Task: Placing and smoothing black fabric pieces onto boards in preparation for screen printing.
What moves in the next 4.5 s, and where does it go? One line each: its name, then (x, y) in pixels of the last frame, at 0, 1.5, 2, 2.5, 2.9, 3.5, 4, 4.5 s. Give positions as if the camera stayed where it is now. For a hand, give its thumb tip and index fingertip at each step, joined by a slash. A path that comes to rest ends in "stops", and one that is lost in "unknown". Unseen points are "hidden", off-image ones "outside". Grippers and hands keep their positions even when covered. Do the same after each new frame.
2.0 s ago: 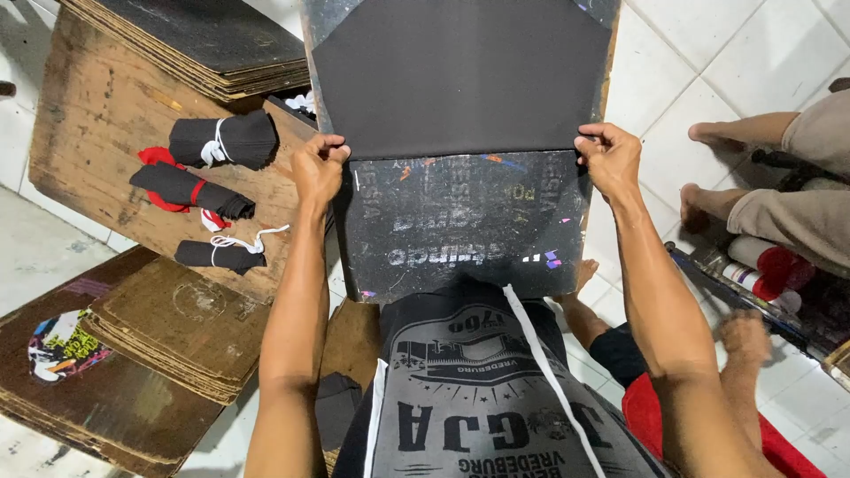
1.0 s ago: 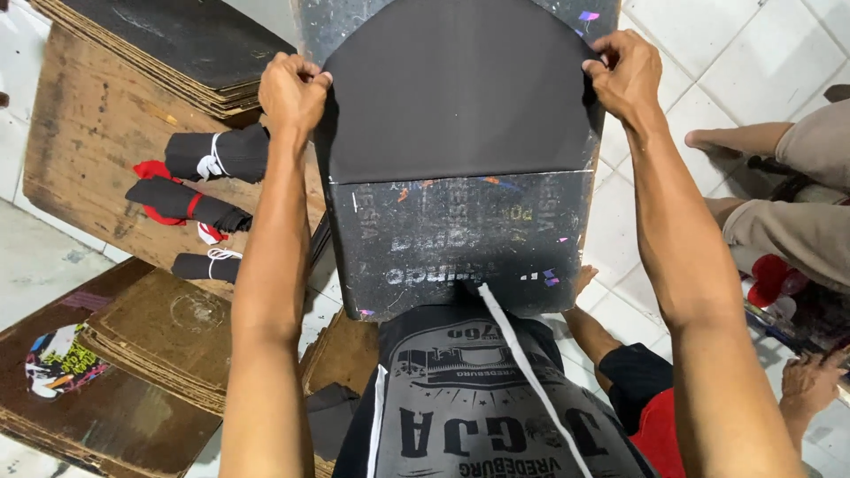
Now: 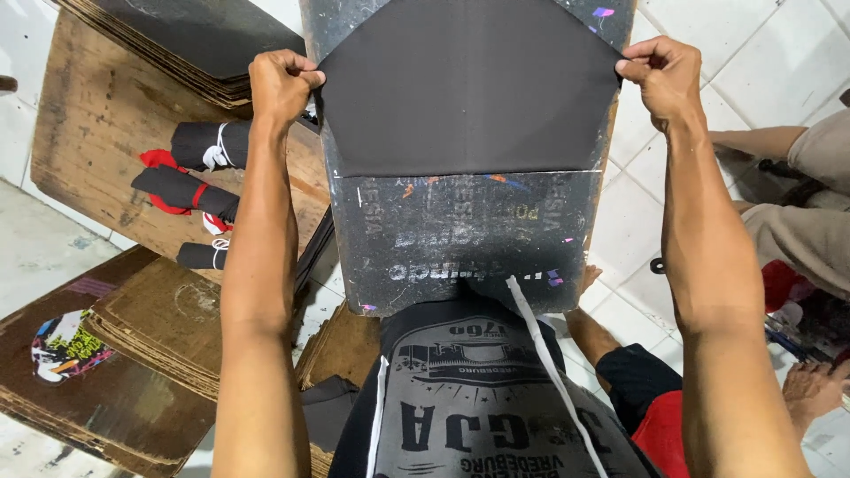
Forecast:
left hand: (323, 73)/(317, 74) outside outside outside/(383, 3) (453, 129)/(427, 87) (456, 131)/(427, 87) (455, 131)/(427, 87) (441, 116)/(417, 79)
right hand: (617, 63)/(624, 55) outside unknown

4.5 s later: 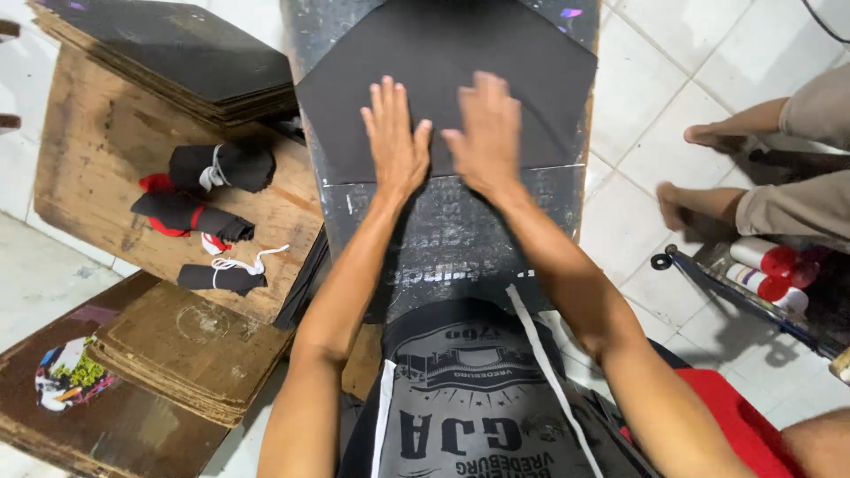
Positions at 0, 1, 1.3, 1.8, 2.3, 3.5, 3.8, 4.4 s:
black fabric piece: (343, 424) (343, 424) (343, 424) (343, 424) (343, 424) (328, 437) (324, 444) outside
left hand: (424, 121)/(400, 86) (458, 133)/(418, 96) (392, 153)/(338, 125) (363, 284)/(327, 279) (371, 437)/(363, 444) (365, 453)/(358, 454) (338, 455)/(338, 453) outside
right hand: (446, 135)/(460, 95) (462, 152)/(476, 99) (513, 141)/(534, 91) (511, 228)/(522, 194) (371, 363)/(336, 371) outside outside outside

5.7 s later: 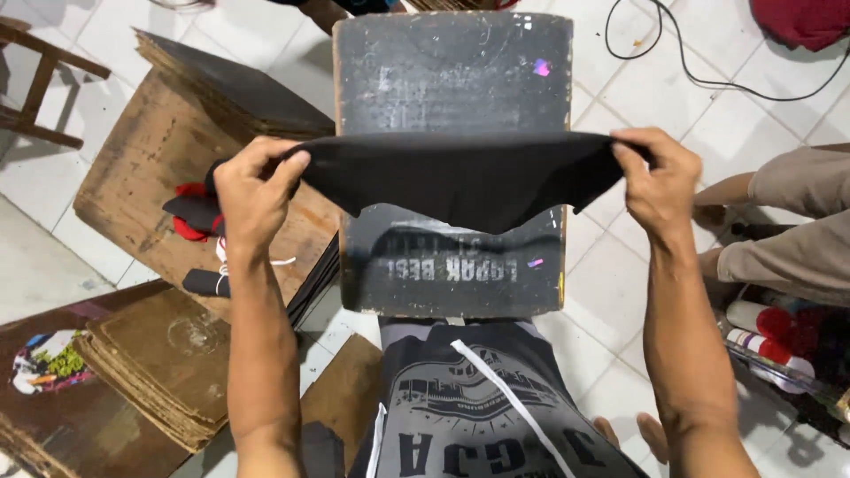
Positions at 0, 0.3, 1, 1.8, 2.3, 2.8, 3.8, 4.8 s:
black fabric piece: (461, 177) (458, 70) (450, 91) outside (458, 44) outside (458, 94) (458, 110)
left hand: (301, 151)/(302, 149) (316, 22)/(307, 24) (364, 117)/(353, 96) outside (356, 42)/(353, 28) (352, 2)/outside (354, 146)/(354, 137) (357, 164)/(356, 154)
right hand: (621, 144)/(615, 135) (615, 21)/(616, 24) (552, 120)/(563, 105) unknown

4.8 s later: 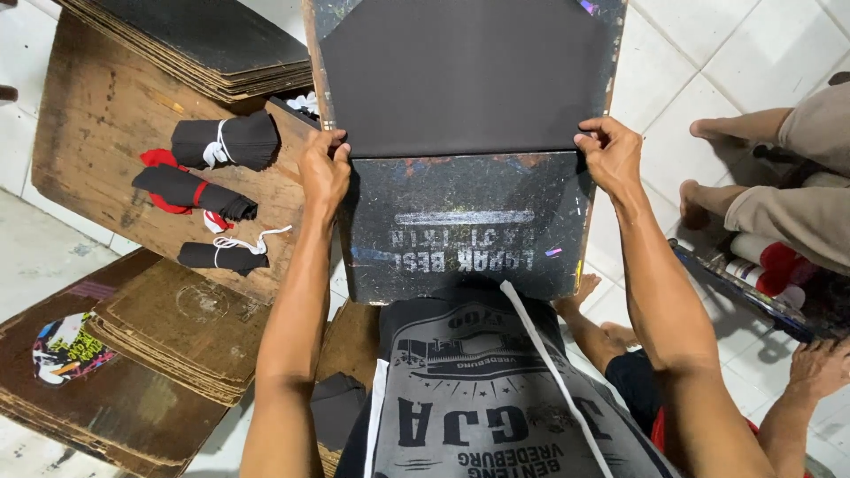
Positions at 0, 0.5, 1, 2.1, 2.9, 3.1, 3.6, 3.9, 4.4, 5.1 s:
left hand: (347, 147)/(345, 136) (319, 81)/(308, 61) (339, 39)/(323, 49) (316, 57)/(315, 59) (307, 55)/(302, 43) (370, 95)/(361, 68) (447, 184)/(417, 142) (405, 182)/(362, 152) (364, 121)/(313, 89) (439, 104)/(403, 63)
right hand: (578, 139)/(580, 127) (604, 77)/(612, 70) (587, 42)/(607, 37) (618, 46)/(624, 47) (630, 45)/(630, 40) (584, 78)/(589, 63) (472, 187)/(475, 144) (456, 178)/(468, 133) (548, 162)/(592, 142) (581, 135)/(587, 140)

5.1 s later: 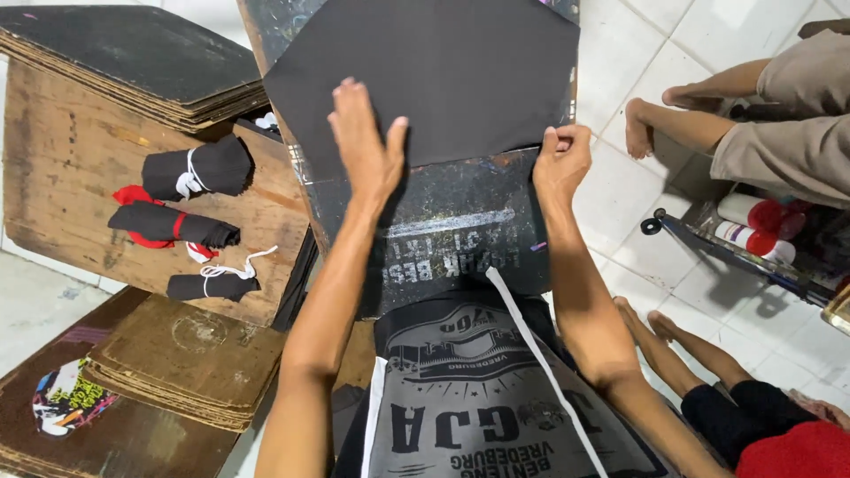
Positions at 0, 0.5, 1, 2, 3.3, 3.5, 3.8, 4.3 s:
left hand: (404, 117)/(362, 81) (524, 134)/(526, 83) (475, 125)/(468, 85) (416, 102)/(369, 52) (363, 390)/(355, 396) (392, 410)/(381, 417) (398, 434)/(387, 440) (390, 431)/(378, 435)
right hand: (551, 129)/(558, 134) (547, 131)/(567, 124) (488, 160)/(505, 127) (451, 119)/(456, 65) (443, 321)/(428, 297) (428, 350)/(405, 339) (405, 386)/(382, 388) (407, 390)/(397, 374)

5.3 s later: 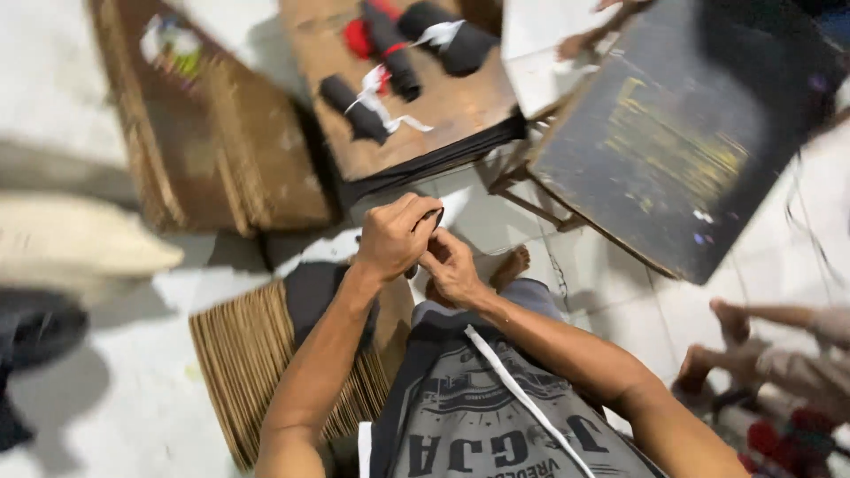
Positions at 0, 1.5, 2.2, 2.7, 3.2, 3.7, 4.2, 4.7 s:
black fabric piece: (425, 239) (786, 73) (802, 46) outside (749, 30) (735, 56) (723, 74) (716, 78)
left hand: (433, 209)/(442, 209) outside outside outside (654, 13)/(658, 2) (634, 35)/(637, 28) (617, 55)/(622, 49) (612, 62)/(613, 57)
right hand: (417, 250)/(417, 245) (814, 179)/(819, 173) outside outside (800, 120)/(809, 114) (784, 148)/(787, 146) (771, 166)/(773, 163) (761, 175)/(766, 168)

